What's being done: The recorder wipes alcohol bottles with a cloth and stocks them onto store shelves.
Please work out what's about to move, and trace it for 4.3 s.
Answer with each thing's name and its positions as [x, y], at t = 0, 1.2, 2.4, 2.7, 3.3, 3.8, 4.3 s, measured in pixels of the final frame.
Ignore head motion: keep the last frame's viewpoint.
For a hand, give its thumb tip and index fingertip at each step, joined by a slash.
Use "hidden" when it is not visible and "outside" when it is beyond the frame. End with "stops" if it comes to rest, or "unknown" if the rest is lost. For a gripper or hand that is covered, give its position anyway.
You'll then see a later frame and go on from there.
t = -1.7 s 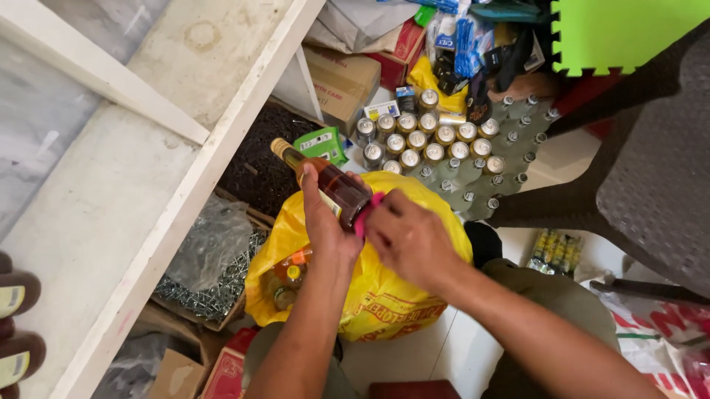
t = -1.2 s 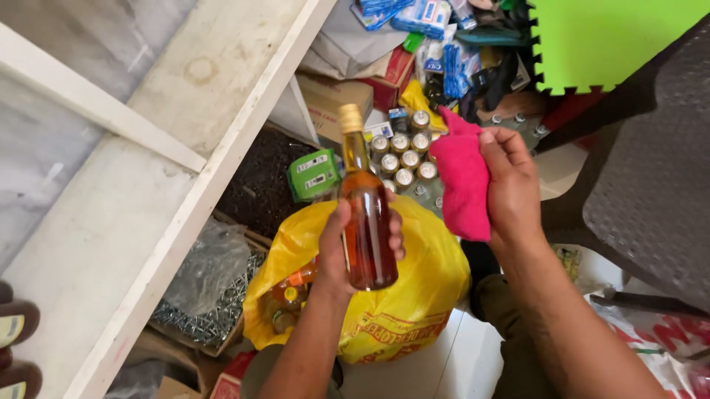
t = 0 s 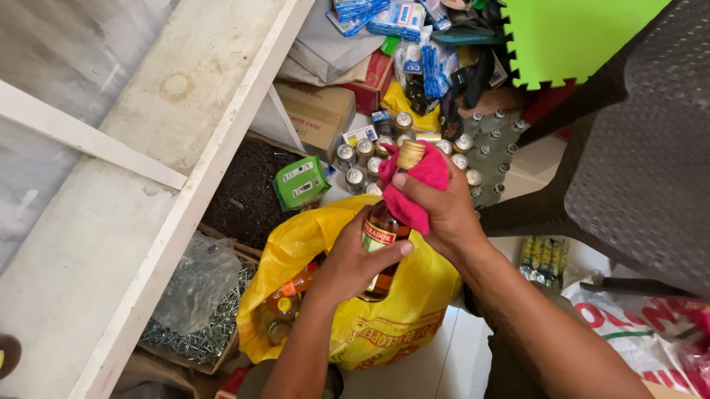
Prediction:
amber liquor bottle with gold cap: [387, 227] [396, 237] [342, 249] [264, 279] outside outside outside
pink cloth: [415, 186] [433, 172] [397, 182] [361, 182] [385, 227] [387, 232] [384, 208]
left hand: [407, 250]/[398, 226] [415, 263]/[405, 238] [364, 259]/[358, 231] [276, 290]/[274, 244] outside/[241, 378] outside outside
right hand: [396, 182]/[404, 151] [408, 157]/[418, 151] [367, 151]/[356, 199] [326, 223]/[326, 199] [360, 253]/[366, 202] [369, 262]/[367, 243] outside

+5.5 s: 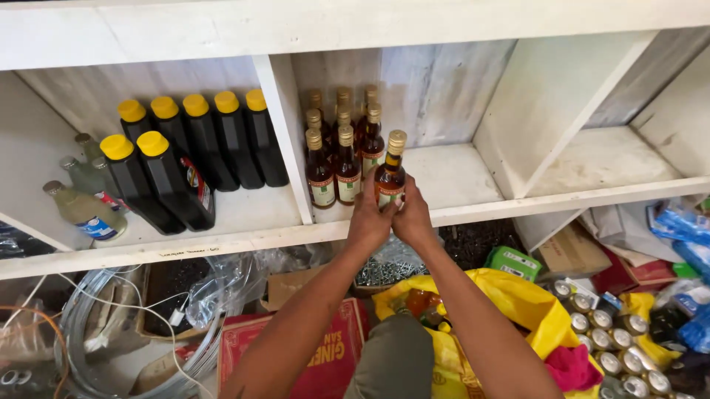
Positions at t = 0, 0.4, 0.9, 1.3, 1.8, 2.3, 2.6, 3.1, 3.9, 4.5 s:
amber liquor bottle with gold cap: [389, 181] [380, 172] [384, 163] [382, 165] [377, 167] [377, 163] [377, 167] [381, 165] [378, 171] [376, 178]
left hand: [399, 201]/[375, 168] [389, 186]/[366, 165] [386, 183]/[369, 168] [380, 183]/[368, 169] [375, 190]/[366, 186] [374, 190]/[367, 188] [371, 200]/[370, 195] [377, 197]/[365, 183] [374, 204]/[367, 197] [376, 215]/[370, 207]
right hand: [390, 202]/[396, 170] [383, 188]/[387, 159] [379, 184]/[391, 158] [377, 186]/[392, 162] [373, 189]/[387, 166] [373, 195]/[388, 171] [378, 194]/[391, 177] [377, 198]/[394, 178] [377, 203]/[391, 179] [379, 216]/[392, 189]

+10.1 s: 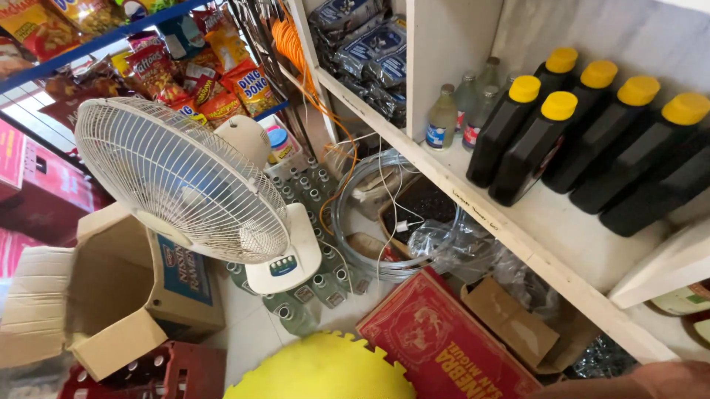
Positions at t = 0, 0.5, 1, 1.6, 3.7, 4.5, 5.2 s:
right hand: [682, 365]/outside [686, 353]/[703, 372] outside outside outside outside outside

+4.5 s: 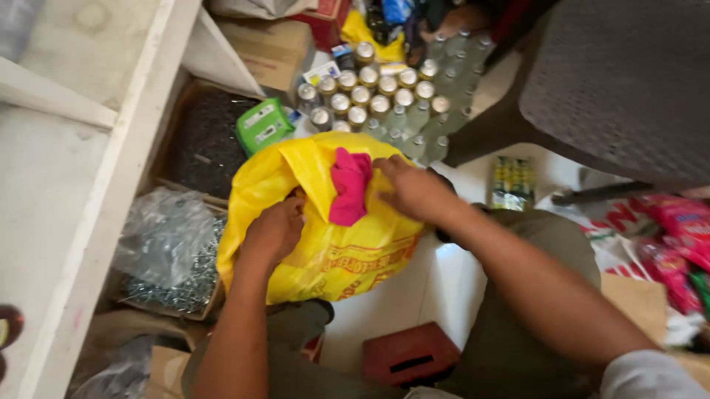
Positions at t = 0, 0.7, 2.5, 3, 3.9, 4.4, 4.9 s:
pink cloth: [349, 186] [376, 177] [597, 361] [613, 360] [611, 366] [472, 252] [422, 115]
amber liquor bottle with gold cap: hidden hidden [585, 316] [626, 328] [537, 279] [382, 222] [387, 175]
left hand: [301, 223]/[300, 207] [301, 205]/[300, 203] unknown
right hand: [381, 203]/[375, 171] [391, 183]/[389, 173] [586, 323]/[581, 312] [629, 329]/[627, 325] [572, 314]/[550, 274] [418, 209]/[411, 191] [406, 126]/[415, 86]

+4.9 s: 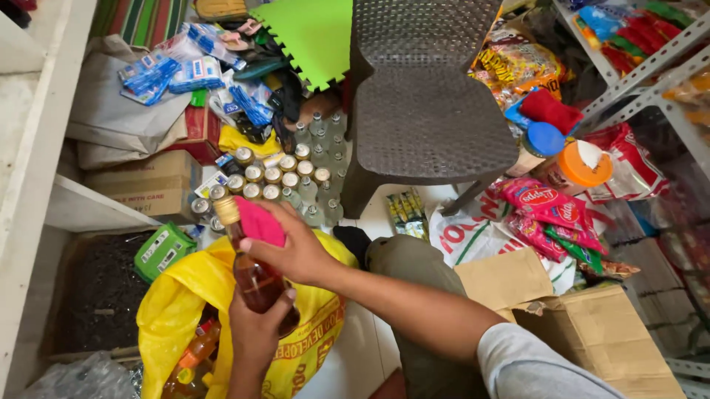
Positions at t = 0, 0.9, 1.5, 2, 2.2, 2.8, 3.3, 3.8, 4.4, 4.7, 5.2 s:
pink cloth: [262, 224] [266, 230] [229, 254] [254, 254] [252, 241] [251, 286] [237, 230] [257, 261] [268, 267] [259, 266] [267, 258]
amber liquor bottle with gold cap: [259, 277] [208, 289] [189, 301] [196, 297] [182, 303] [188, 311] [190, 310] [240, 298] [259, 302] [258, 298] [268, 289]
left hand: [289, 296]/[268, 277] [236, 300]/[235, 286] [223, 317]/[220, 299] [229, 320]/[224, 293] [219, 319]/[216, 300] [229, 330]/[225, 308] [227, 334]/[223, 307] [266, 330]/[263, 300] [283, 338]/[284, 307] [291, 308]/[265, 285] [293, 316]/[277, 289]
right hand: [249, 239]/[251, 203] [289, 211]/[275, 201] [247, 244]/[235, 219] [272, 243]/[253, 230] [269, 225]/[255, 215] [267, 301]/[234, 266] [262, 238]/[257, 229] [253, 269]/[234, 226] [257, 257]/[246, 214] stops

